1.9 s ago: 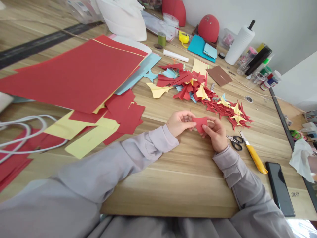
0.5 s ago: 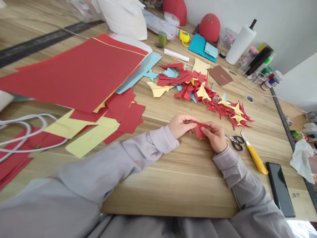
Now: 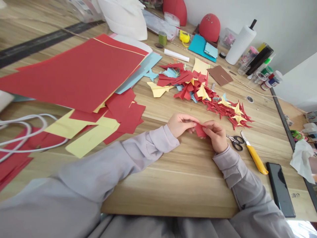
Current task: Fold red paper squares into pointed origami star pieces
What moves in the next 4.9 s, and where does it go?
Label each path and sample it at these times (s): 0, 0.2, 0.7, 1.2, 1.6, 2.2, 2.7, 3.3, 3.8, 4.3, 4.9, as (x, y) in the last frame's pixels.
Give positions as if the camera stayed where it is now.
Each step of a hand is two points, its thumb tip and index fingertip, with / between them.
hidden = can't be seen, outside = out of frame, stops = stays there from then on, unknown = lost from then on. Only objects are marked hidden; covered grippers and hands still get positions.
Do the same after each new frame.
right hand: (203, 128)/(203, 126) (204, 128)/(202, 129) (202, 130)/(200, 130) (200, 129)/(198, 129) (200, 129)/(198, 129) (200, 128)/(198, 129) (200, 128)/(198, 129) stops

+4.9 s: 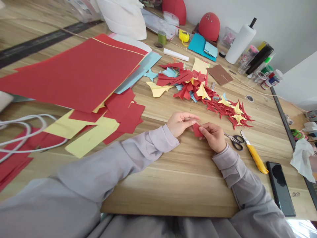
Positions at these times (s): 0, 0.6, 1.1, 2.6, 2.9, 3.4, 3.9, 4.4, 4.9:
small red origami paper: (197, 130) (198, 131) (198, 132) (199, 131) (200, 130) (202, 128) (203, 129) (202, 122) (201, 122)
left hand: (199, 122)/(200, 119) (200, 126)/(199, 120) (200, 127)/(200, 121) (199, 129)/(201, 122) (199, 127)/(201, 120) (199, 127)/(200, 118) (198, 129)/(200, 120) (199, 123)/(198, 115) (196, 125)/(196, 115)
right hand: (199, 128)/(198, 131) (202, 126)/(198, 131) (200, 128)/(199, 132) (201, 127)/(201, 129) (203, 125)/(203, 127) (207, 123)/(207, 125) (206, 122)/(206, 126) (203, 116)/(205, 120) (203, 116)/(204, 120)

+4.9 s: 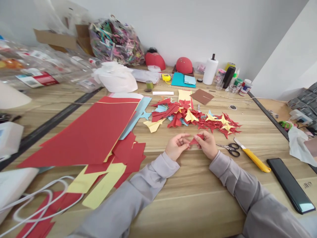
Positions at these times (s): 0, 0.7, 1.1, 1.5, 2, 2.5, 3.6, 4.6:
left hand: (191, 146)/(190, 136) (195, 146)/(193, 151) (196, 147)/(194, 153) (195, 144)/(192, 150) (194, 143)/(191, 150) (193, 143)/(191, 140) stops
right hand: (195, 136)/(197, 139) (193, 140)/(195, 143) (196, 137)/(195, 145) (195, 137)/(195, 144) (194, 138)/(198, 146) (193, 141)/(196, 146) (192, 143)/(193, 139) (193, 144)/(191, 143)

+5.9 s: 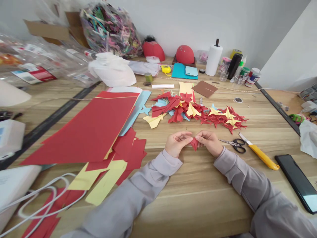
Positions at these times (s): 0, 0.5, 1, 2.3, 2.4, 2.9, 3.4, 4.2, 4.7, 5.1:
left hand: (194, 139)/(192, 134) (194, 141)/(192, 139) (196, 143)/(193, 139) (192, 136)/(190, 135) (192, 135)/(190, 135) (191, 136)/(188, 128) (195, 140)/(195, 135) (194, 139)/(195, 136) (195, 139)/(193, 138) (194, 138)/(193, 142)

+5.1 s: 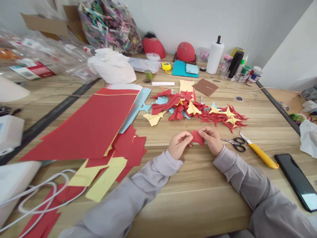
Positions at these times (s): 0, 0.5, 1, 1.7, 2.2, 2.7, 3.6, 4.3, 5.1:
left hand: (194, 136)/(193, 140) (196, 138)/(197, 140) (195, 138)/(196, 143) (191, 140)/(194, 140) (190, 139)/(194, 143) (189, 137)/(191, 140) (194, 140)/(196, 136) (196, 142)/(195, 133) (196, 140)/(194, 132)
right hand: (198, 131)/(199, 134) (198, 131)/(199, 135) (198, 131)/(199, 136) (197, 135)/(198, 136) (199, 139)/(197, 138) (197, 139)/(197, 137) (199, 133)/(200, 132) stops

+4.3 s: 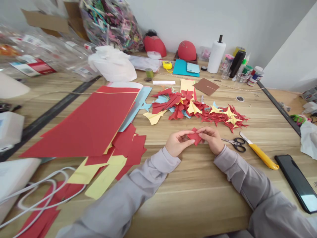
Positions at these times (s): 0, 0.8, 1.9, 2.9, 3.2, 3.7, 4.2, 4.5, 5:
small red origami paper: (195, 137) (195, 135) (194, 137) (194, 141) (194, 142) (194, 145) (193, 144) (195, 141) (196, 137)
left hand: (196, 141)/(195, 133) (196, 140)/(194, 132) (191, 138)/(192, 131) (192, 139)/(192, 137) (193, 138)/(191, 138) (195, 139)/(197, 138) (191, 135)/(195, 135) (193, 138)/(195, 134) (188, 130)/(192, 131)
right hand: (199, 133)/(197, 133) (199, 133)/(199, 133) (196, 140)/(195, 131) (196, 138)/(195, 136) (195, 138)/(195, 137) (193, 141)/(194, 142) (193, 142)/(194, 142) (194, 139)/(196, 138) (196, 135)/(197, 134)

